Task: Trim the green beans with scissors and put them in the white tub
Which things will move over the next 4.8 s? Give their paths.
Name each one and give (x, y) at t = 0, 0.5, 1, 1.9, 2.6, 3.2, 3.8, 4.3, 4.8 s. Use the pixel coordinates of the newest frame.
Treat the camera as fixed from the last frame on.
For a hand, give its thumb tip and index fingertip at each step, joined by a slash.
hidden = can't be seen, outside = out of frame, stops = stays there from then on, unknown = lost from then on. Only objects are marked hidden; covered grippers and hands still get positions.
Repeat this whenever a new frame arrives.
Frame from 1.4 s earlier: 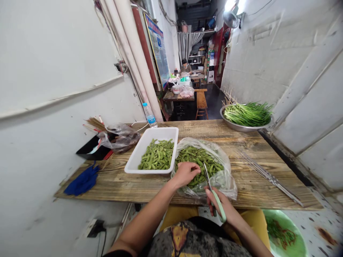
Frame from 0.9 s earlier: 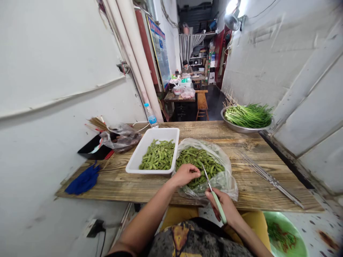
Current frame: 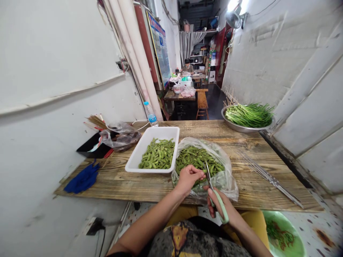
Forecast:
scissors with mint green handles: (213, 193) (214, 194) (216, 196) (213, 192) (213, 192) (213, 193) (216, 192) (225, 192) (215, 192)
green bean pod: (203, 176) (166, 154) hidden hidden hidden hidden hidden hidden hidden
green bean pod: hidden hidden hidden (193, 165) (200, 169) (203, 177) hidden hidden hidden
left hand: (205, 172)/(199, 173) (173, 153)/(173, 151) (193, 155)/(195, 154) (197, 162)/(195, 163) (201, 165)/(198, 166) (204, 172)/(200, 175) (174, 149)/(173, 145) (216, 169)/(213, 169) (207, 174)/(208, 175)
right hand: (208, 189)/(204, 191) (207, 192)/(204, 191) (209, 192)/(206, 192) (207, 190)/(204, 190) (207, 188)/(203, 191) (207, 187)/(204, 192) (212, 186)/(206, 187) (219, 184)/(214, 186) (208, 190)/(207, 192)

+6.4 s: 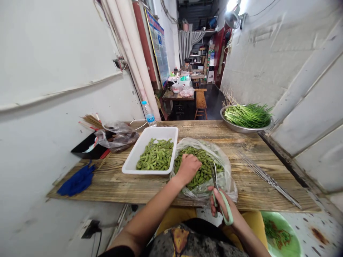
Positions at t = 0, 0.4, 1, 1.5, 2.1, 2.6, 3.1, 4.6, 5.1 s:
scissors with mint green handles: (218, 193) (221, 193) (213, 192) (212, 191) (220, 195) (213, 199) (209, 199) (216, 199) (216, 199)
green bean pod: hidden hidden hidden hidden (201, 189) (195, 181) (196, 178) hidden hidden
left hand: (202, 166)/(202, 167) (207, 173)/(205, 174) (201, 173)/(202, 173) (198, 169)/(199, 167) (202, 191)/(201, 189) (200, 178)/(195, 178) (199, 174)/(192, 178) (196, 173)/(198, 174) (202, 180)/(199, 179)
right hand: (214, 189)/(209, 189) (216, 189)/(211, 189) (207, 192)/(204, 192) (207, 189)/(206, 192) (213, 195)/(211, 193) (207, 199)/(203, 196) (204, 199)/(201, 196) (211, 197)/(206, 198) (210, 196)/(207, 197)

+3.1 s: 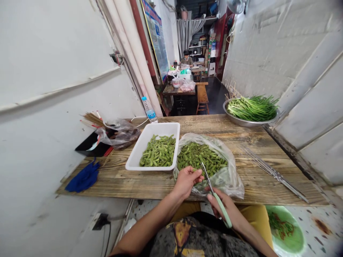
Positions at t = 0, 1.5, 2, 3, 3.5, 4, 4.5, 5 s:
scissors with mint green handles: (214, 194) (220, 194) (220, 194) (217, 193) (217, 193) (218, 193) (225, 193) (221, 192)
left hand: (203, 170)/(196, 174) (200, 169)/(201, 169) (206, 175)/(202, 175) (207, 171)/(204, 176) (206, 173)/(205, 170) (207, 176)/(206, 174) (205, 166)/(204, 166) (211, 172)/(211, 172)
right hand: (208, 194)/(205, 192) (215, 192)/(211, 193) (214, 191)/(211, 193) (210, 191)/(206, 190) (211, 192)/(208, 190) (212, 192)/(209, 192) (220, 192)/(215, 190) (215, 191)/(211, 190)

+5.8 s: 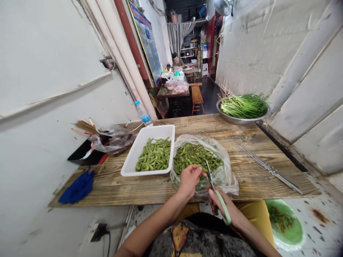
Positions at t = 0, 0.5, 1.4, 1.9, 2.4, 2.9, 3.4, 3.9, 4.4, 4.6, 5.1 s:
green bean pod: (203, 173) (170, 159) hidden hidden hidden hidden hidden hidden hidden hidden hidden
green bean pod: hidden hidden (196, 171) (194, 168) (205, 176) (163, 153) hidden hidden hidden hidden hidden
green bean pod: hidden hidden hidden hidden hidden hidden hidden (199, 167) (199, 168) (198, 168) (202, 174)
left hand: (203, 167)/(199, 169) (175, 156)/(173, 155) (201, 172)/(203, 171) (199, 165)/(196, 166) (205, 171)/(200, 174) (172, 151)/(169, 150) (197, 165)/(196, 166) (203, 168)/(203, 167) (204, 169)/(202, 169) (201, 164)/(196, 165) (202, 169)/(197, 170)
right hand: (209, 191)/(205, 190) (213, 187)/(209, 187) (209, 191)/(206, 192) (211, 189)/(207, 190) (211, 188)/(208, 197) (212, 189)/(208, 188) (212, 189)/(211, 203) (210, 190)/(207, 191) (209, 193)/(207, 192) (210, 190)/(206, 190) (208, 189)/(207, 194)

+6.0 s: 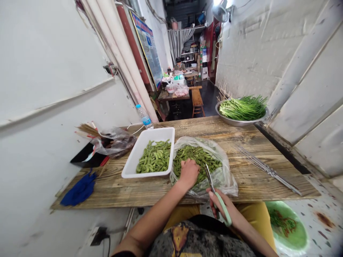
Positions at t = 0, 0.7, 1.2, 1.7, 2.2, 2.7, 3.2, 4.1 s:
green bean pod: hidden (197, 172) (193, 169) (201, 180) (200, 181) (193, 169) (185, 159) hidden
left hand: (199, 171)/(200, 172) (204, 175)/(202, 176) (195, 163)/(193, 165) (202, 174)/(195, 176) (203, 176)/(196, 178) (194, 168)/(193, 169) (189, 156)/(187, 156) (196, 170)/(195, 173)

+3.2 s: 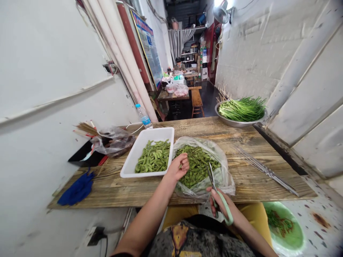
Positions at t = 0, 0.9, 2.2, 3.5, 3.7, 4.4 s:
left hand: (189, 156)/(186, 156) (195, 170)/(194, 173) (199, 171)/(197, 169) (198, 172)/(197, 174) (200, 177)/(199, 178) (193, 168)/(192, 175)
right hand: (211, 190)/(207, 192) (210, 190)/(207, 189) (204, 193)/(204, 196) (212, 190)/(207, 190) (212, 191)/(208, 191) (205, 192)/(203, 195)

